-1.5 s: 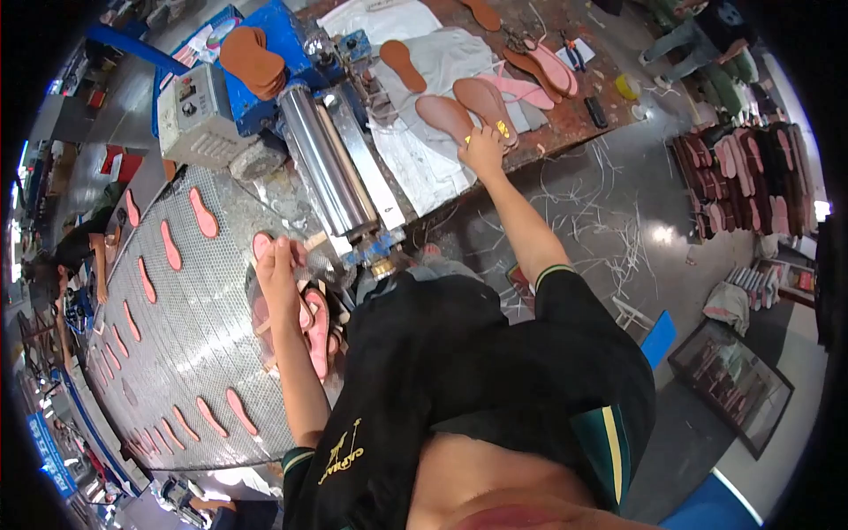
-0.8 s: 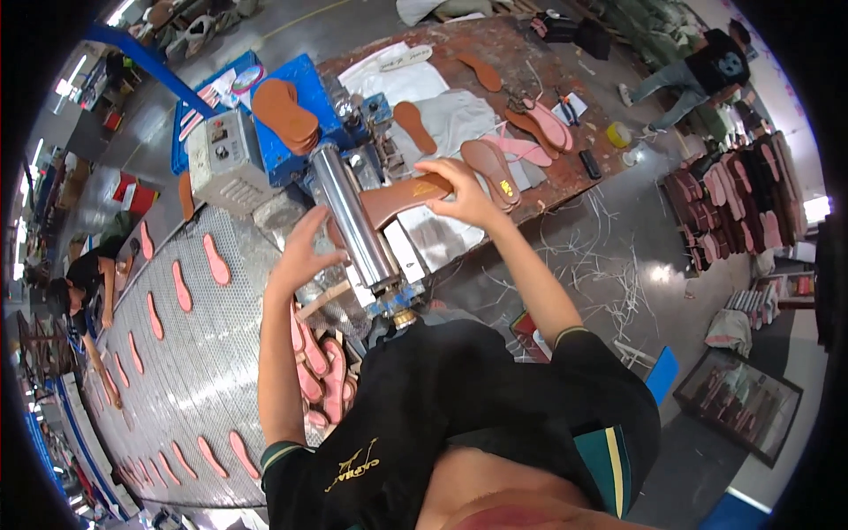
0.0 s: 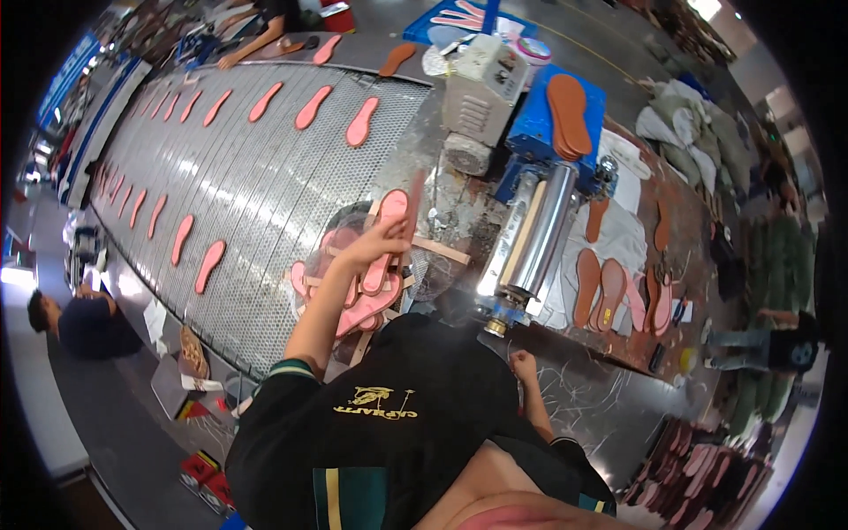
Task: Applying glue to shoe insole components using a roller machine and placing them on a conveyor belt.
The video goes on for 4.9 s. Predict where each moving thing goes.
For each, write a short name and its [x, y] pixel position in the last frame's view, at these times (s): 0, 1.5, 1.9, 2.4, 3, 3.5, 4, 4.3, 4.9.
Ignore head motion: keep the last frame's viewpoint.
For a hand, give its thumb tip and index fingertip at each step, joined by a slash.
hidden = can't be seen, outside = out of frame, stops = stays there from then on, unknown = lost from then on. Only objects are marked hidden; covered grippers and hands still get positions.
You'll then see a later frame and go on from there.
brown insole with pink underside: [415, 208] [301, 322] stops
brown insole with pink underside: [570, 113] [569, 102] [595, 219] [586, 311] [579, 317] [587, 426] [589, 440] [591, 433] [585, 413]
left hand: [407, 246]/[413, 218] [396, 281]/[390, 294] [420, 279]/[414, 285] [457, 245]/[439, 257] [456, 246]/[442, 257] [545, 285]/[512, 305] [537, 315]/[521, 299] [532, 314]/[521, 312] [506, 311]/[503, 315]
right hand: [512, 356]/[510, 356] [563, 131]/[583, 120] [627, 267]/[626, 258] [593, 353]/[595, 345] [588, 351]/[593, 340] [602, 331]/[605, 323] [554, 339]/[566, 325] [552, 335]/[566, 335] [576, 327]/[584, 328]

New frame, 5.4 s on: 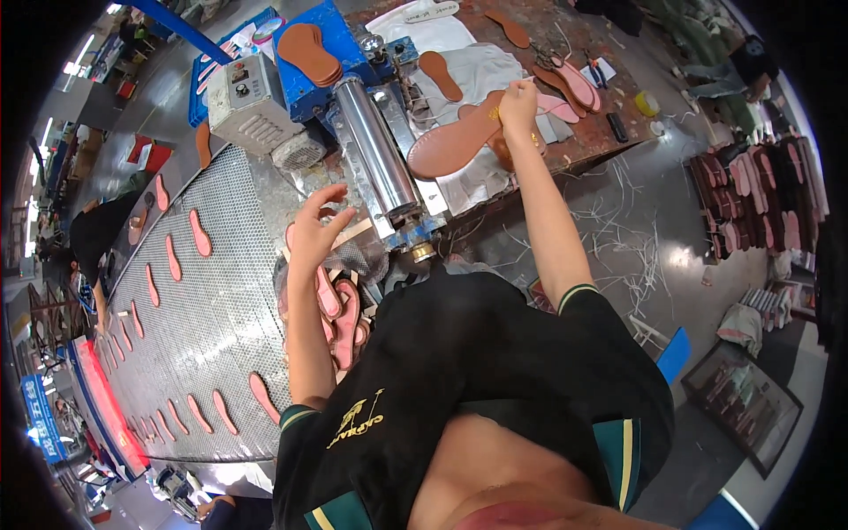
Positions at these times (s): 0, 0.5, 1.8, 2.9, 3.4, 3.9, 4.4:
brown insole with pink underside: [460, 138] [399, 151] [256, 263] [223, 201] stops
brown insole with pink underside: [504, 154] [504, 154] [504, 154] [481, 130] [448, 126] [350, 157] [286, 222]
left hand: [352, 211]/[345, 188] [366, 218]/[351, 164] [250, 293]/[259, 286] [330, 239]/[337, 237] [343, 195]/[332, 172] [360, 195]/[330, 154] [321, 252]/[308, 234]
right hand: [512, 82]/[514, 82] [471, 140]/[468, 132] [537, 253]/[534, 256] [497, 166]/[510, 151] [490, 137]/[478, 109] [470, 181]/[465, 164] [511, 243]/[505, 241]

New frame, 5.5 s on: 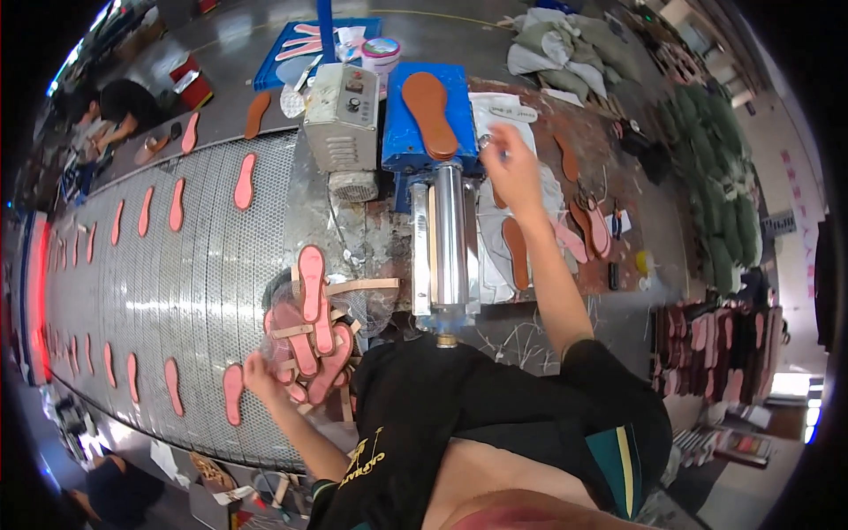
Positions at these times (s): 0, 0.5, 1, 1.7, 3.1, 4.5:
brown insole with pink underside: [429, 114] [439, 112] [496, 240] [383, 241] [267, 187] [267, 187]
left hand: [256, 354]/[258, 353] [352, 309]/[359, 305] [400, 271]/[398, 235] [346, 264]/[356, 223] [289, 224]/[293, 223] [367, 431]/[359, 430]
right hand: [484, 146]/[493, 130] [460, 137]/[472, 115] [543, 240]/[539, 235] [480, 334]/[481, 342] [494, 337]/[493, 342] [482, 320]/[482, 323]

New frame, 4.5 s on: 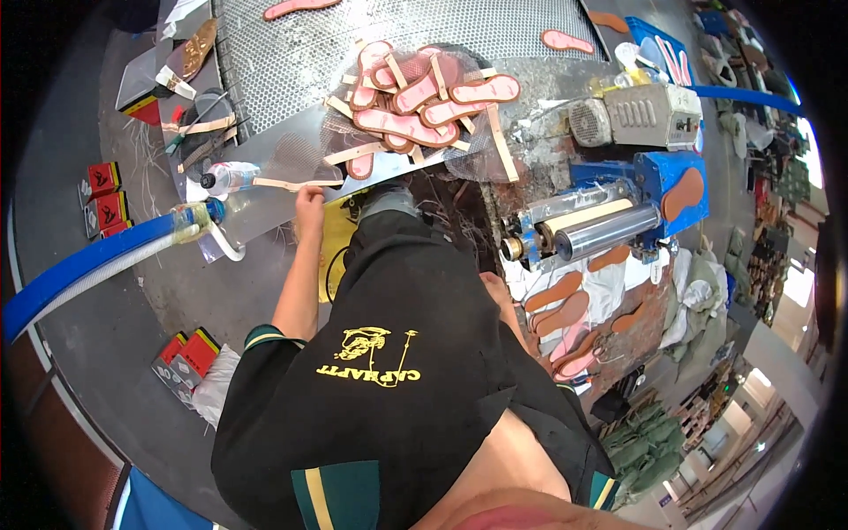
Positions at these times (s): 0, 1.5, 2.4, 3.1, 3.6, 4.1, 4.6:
brown insole with pink underside: [682, 195] [682, 195] [682, 195] [682, 195] [695, 197] [581, 286] [604, 214]
left hand: [320, 195]/[318, 186] [329, 198]/[295, 186] [327, 185]/[294, 169] [381, 164]/[369, 174] [435, 119]/[417, 134] [557, 156]/[577, 146] [554, 187]/[597, 190]
right hand: [479, 277]/[475, 277] [478, 271]/[476, 272] [471, 281]/[469, 282] [668, 233]/[673, 237] [677, 212]/[688, 223] [591, 325]/[599, 315] [537, 282]/[526, 274]

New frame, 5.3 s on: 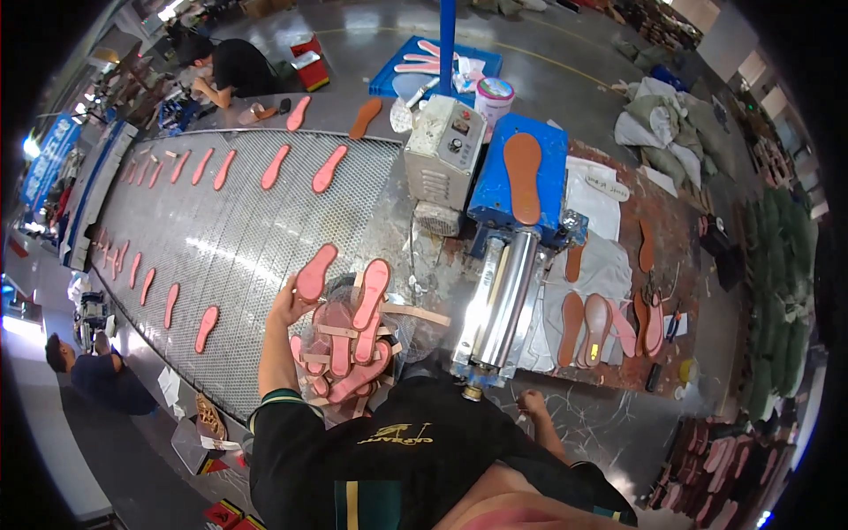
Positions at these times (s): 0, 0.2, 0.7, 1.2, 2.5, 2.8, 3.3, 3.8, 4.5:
brown insole with pink underside: [315, 272] [303, 268] [356, 194] [357, 175] stops
brown insole with pink underside: [570, 329] [570, 329] [570, 329] [572, 325] [520, 302] [474, 280] [346, 328] [216, 337] [216, 337]
left hand: [296, 277]/[311, 281] [281, 281]/[293, 287] [344, 208]/[349, 210] [359, 255]/[361, 260] [475, 311]/[488, 265] [443, 290]/[459, 252] [357, 332]/[356, 317] [237, 351]/[240, 347] [372, 312]/[368, 304]
right hand: [519, 392]/[517, 398] [512, 400]/[508, 404] [495, 418]/[498, 413] [575, 356]/[579, 360] [541, 344]/[565, 318] [512, 393]/[512, 387] [527, 392]/[523, 392] [538, 374]/[533, 376] [587, 345]/[596, 345]

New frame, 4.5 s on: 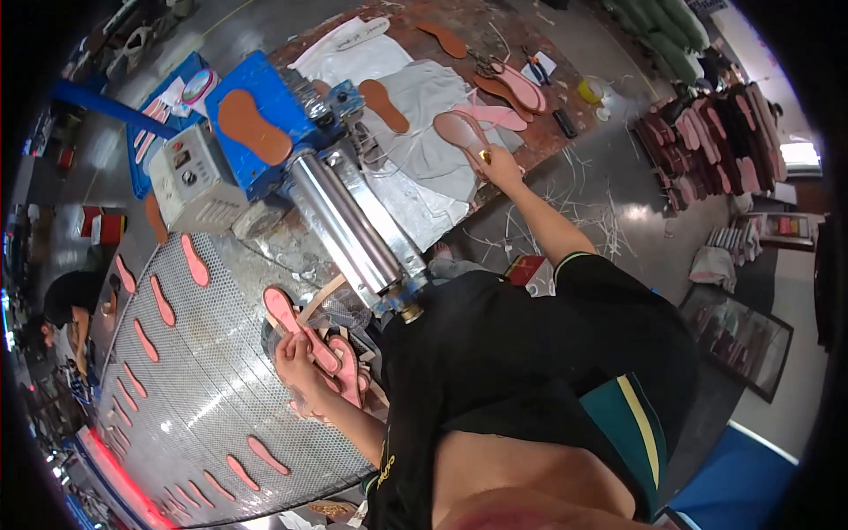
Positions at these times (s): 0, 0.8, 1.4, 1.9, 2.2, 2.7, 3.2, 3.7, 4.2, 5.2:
brown insole with pink underside: [464, 135] [439, 138] [332, 228] [276, 291] [293, 379] [290, 444] stops
left hand: [301, 338]/[292, 335] [324, 284]/[312, 266] [326, 265]/[299, 227] [308, 322]/[283, 303] [295, 387]/[282, 382] [352, 411]/[343, 410] [458, 344]/[448, 341] [426, 338]/[414, 347] [425, 321]/[411, 314] [376, 314]/[373, 308]
right hand: [478, 161]/[486, 153] [487, 124]/[476, 122] [431, 196]/[428, 207] [464, 237]/[465, 239] [461, 229]/[463, 231] [462, 230]/[464, 230] [486, 211]/[486, 213] [531, 224]/[531, 224] [515, 243]/[513, 242] [480, 306]/[481, 305]

